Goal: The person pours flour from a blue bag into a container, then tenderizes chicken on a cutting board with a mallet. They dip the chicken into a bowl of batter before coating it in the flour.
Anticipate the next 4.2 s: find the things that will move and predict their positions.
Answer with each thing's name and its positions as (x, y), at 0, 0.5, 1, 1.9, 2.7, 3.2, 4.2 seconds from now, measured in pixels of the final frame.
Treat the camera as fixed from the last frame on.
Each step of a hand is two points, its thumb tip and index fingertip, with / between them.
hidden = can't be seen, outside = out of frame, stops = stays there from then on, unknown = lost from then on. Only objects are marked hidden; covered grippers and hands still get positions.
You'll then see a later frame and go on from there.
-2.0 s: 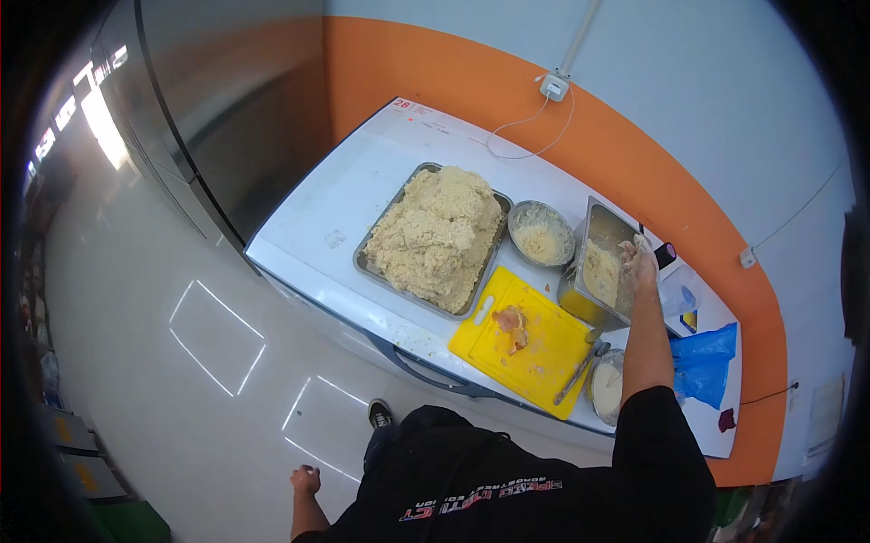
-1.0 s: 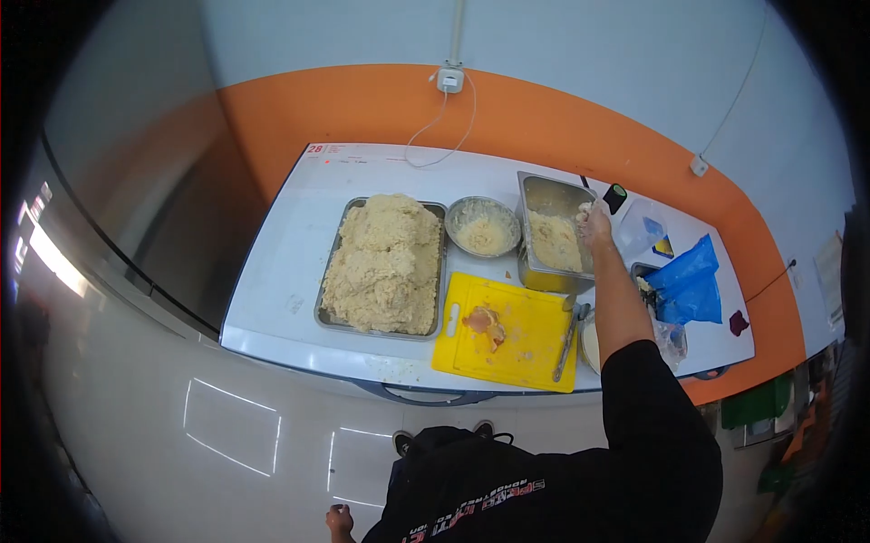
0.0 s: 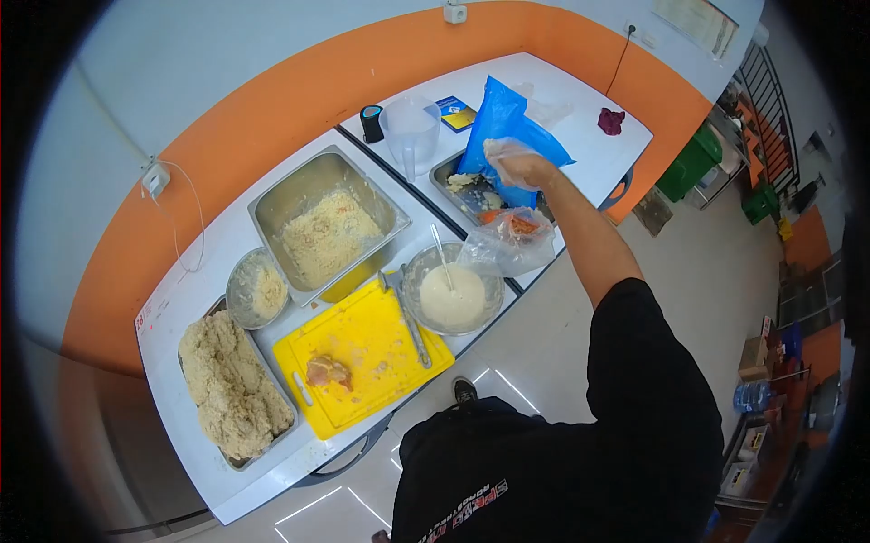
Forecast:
raw chicken fillet: (328, 372) (328, 372) (328, 372) (328, 372) (328, 372) (316, 374) (347, 337)
left hand: (379, 508)/(383, 510) (380, 519)/(379, 520) (390, 529)/(389, 530) (544, 192)/(531, 164) (488, 244)/(481, 225) (359, 517)/(351, 513) (379, 540)/(370, 538)
right hand: (484, 159)/(479, 160) (488, 153)/(492, 150) (485, 132)/(478, 137) (529, 124)/(502, 127) (491, 124)/(477, 126) (305, 374)/(303, 368) (356, 325)/(351, 318)

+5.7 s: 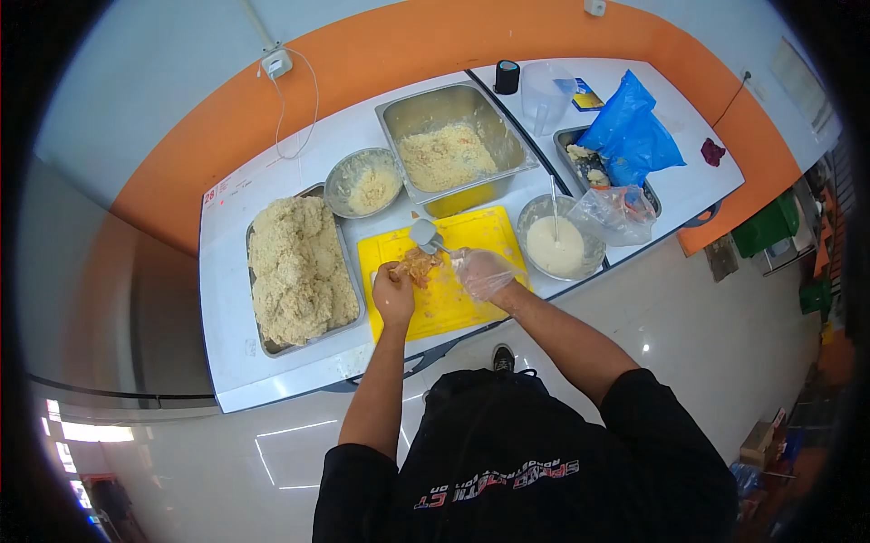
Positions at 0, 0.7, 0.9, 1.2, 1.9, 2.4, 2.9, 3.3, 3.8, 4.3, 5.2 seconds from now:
metal meat mallet: (443, 248) (433, 237) (423, 246) (418, 255) (405, 262) (434, 254) (448, 249) (455, 255) (447, 236) (422, 246) (427, 283)
left hand: (405, 270)/(398, 264) (402, 280)/(395, 268) (396, 284)/(382, 274) (384, 289)/(373, 273) (395, 288)/(380, 271) (437, 282)/(406, 265) (429, 285)/(407, 266) (423, 281)/(401, 266) (423, 280)/(399, 265) (407, 283)/(387, 270) (383, 297)/(375, 281)
right hand: (459, 268)/(459, 262) (445, 261)/(448, 260) (435, 264)/(435, 259) (432, 278)/(437, 276) (423, 274)/(419, 266) (443, 264)/(440, 249) (462, 266)/(465, 258) (471, 266)/(471, 258) (462, 263)/(460, 250) (433, 262)/(432, 251) (441, 291)/(448, 286)

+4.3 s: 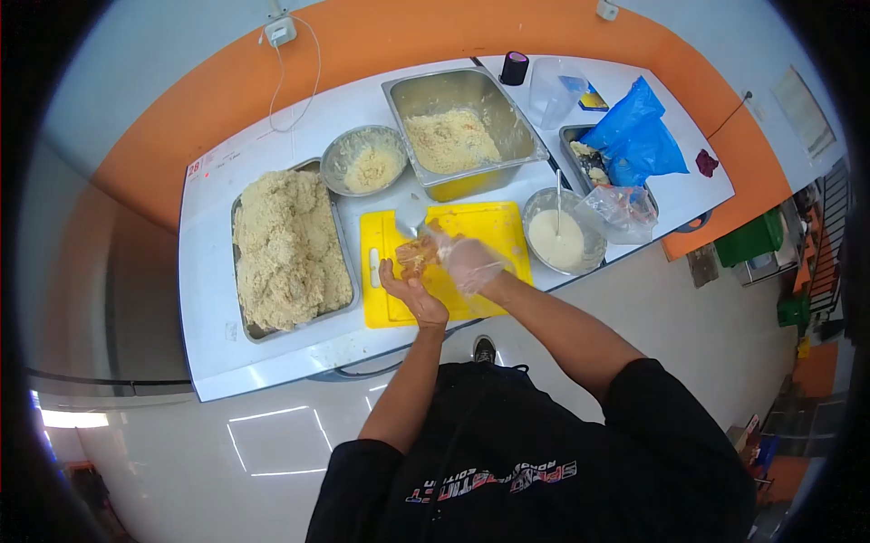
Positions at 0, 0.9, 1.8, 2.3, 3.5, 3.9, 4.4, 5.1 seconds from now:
raw chicken fillet: (416, 254) (437, 252) (437, 252) (437, 252) (436, 269) (479, 206) (555, 229) (560, 227)
metal meat mallet: (427, 229) (430, 268) (448, 236) (481, 214) (495, 242) stops
left hand: (412, 267)/(388, 253) (384, 282)/(373, 264) (402, 268)/(384, 254) (407, 275)/(386, 261) (375, 300)/(378, 283) (378, 305)/(378, 289) (421, 285)/(423, 276) (408, 300)/(407, 290)
right hand: (437, 247)/(434, 235) (444, 278)/(449, 273) (465, 257)/(456, 239) (494, 238)/(494, 233) (428, 266)/(432, 251) (465, 192)/(463, 188) (541, 227)/(547, 226) (553, 239)/(554, 235)

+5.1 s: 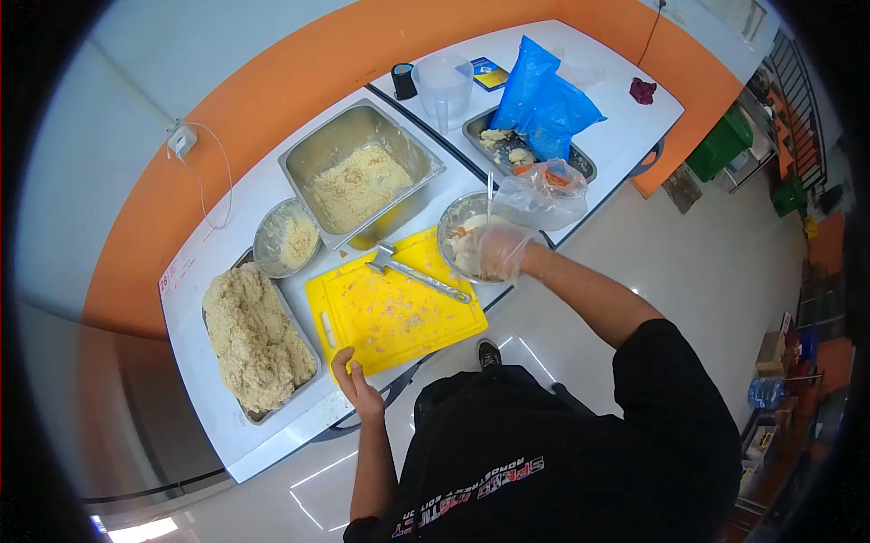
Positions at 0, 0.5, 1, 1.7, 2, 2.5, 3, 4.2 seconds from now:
raw chicken fillet: (468, 244) (474, 244) (474, 243) (485, 243) (469, 236) (460, 234) (473, 243) (469, 247)
left hand: (353, 359)/(352, 349) (347, 440)/(342, 432) (372, 477)/(367, 475) (375, 474)/(372, 474) (374, 472)/(370, 471) (378, 473)/(373, 472) (379, 477)/(375, 476) (353, 426)/(341, 418)
right hand: (476, 251)/(478, 245) (483, 230)/(491, 224) (481, 250)/(481, 239) (496, 243)/(499, 236) (480, 220)/(481, 213) (468, 238)/(473, 235) (484, 235)/(482, 229) (487, 263)/(487, 254)

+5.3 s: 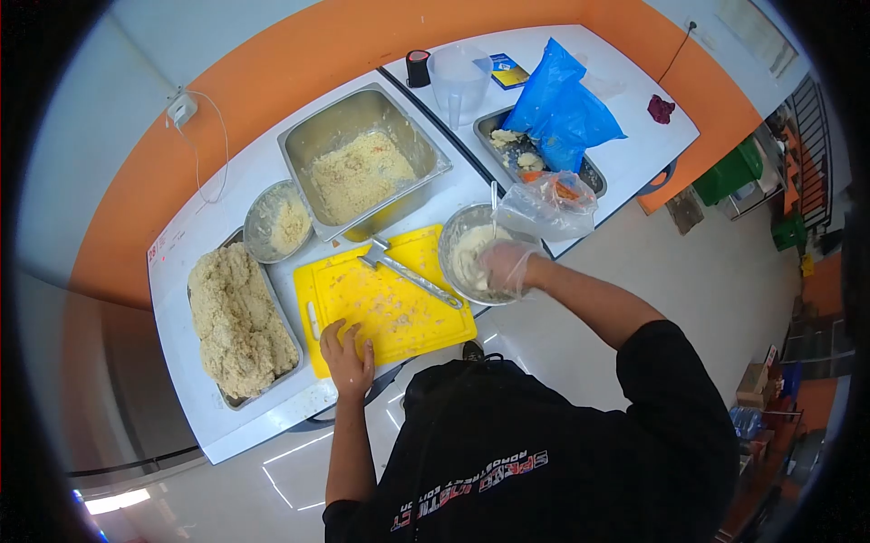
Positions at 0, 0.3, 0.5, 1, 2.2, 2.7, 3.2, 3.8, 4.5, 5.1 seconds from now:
raw chicken fillet: (476, 258) (484, 237) (480, 233) (485, 214) (484, 176) (476, 184) (479, 166) (487, 173) (337, 141) (327, 185)
steel bowl of white batter with spoon: (489, 255) (492, 259) (491, 259) (487, 235) (473, 217) stops
left hand: (368, 339)/(356, 323) (406, 336)/(399, 318) (451, 294)/(442, 295) (456, 258)/(457, 263) (413, 353)/(392, 318) (355, 322)/(331, 307) (350, 317)/(328, 305) (348, 319)/(325, 311) (348, 318)/(325, 311) (362, 239)/(339, 224)
right hand: (493, 278)/(491, 266) (488, 240)/(491, 228) (483, 236)/(492, 224) (490, 211)/(497, 201) (491, 165)/(488, 163) (483, 174)/(481, 176) (480, 165)/(484, 163) (490, 170)/(497, 160) (340, 135)/(346, 139) (369, 112)/(362, 135)

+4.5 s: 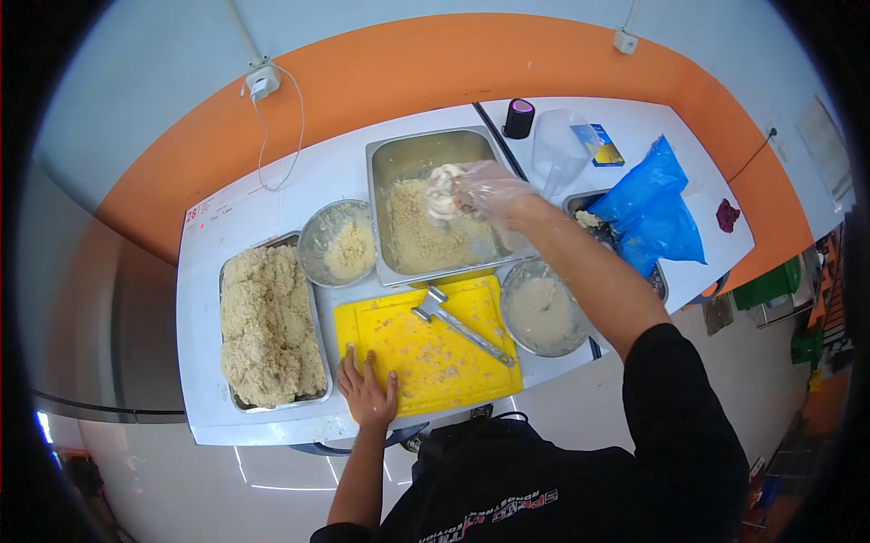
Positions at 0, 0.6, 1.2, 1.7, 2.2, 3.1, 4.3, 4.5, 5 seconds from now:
raw chicken fillet: (443, 195) (419, 241) (409, 238) (402, 235) (418, 239) (440, 258) hidden hidden (423, 237)
left hand: (393, 370)/(370, 354) (443, 312)/(422, 288) (493, 236)/(482, 224) (369, 226)/(361, 213) (372, 231)/(368, 217) stops
right hand: (445, 187)/(448, 192) (477, 167)/(459, 186) (458, 183)/(443, 206) (417, 227)/(431, 239) (417, 272)/(410, 261) (470, 245)/(469, 238) (416, 273)/(405, 260) (413, 282)/(413, 273) (447, 252)/(449, 242)

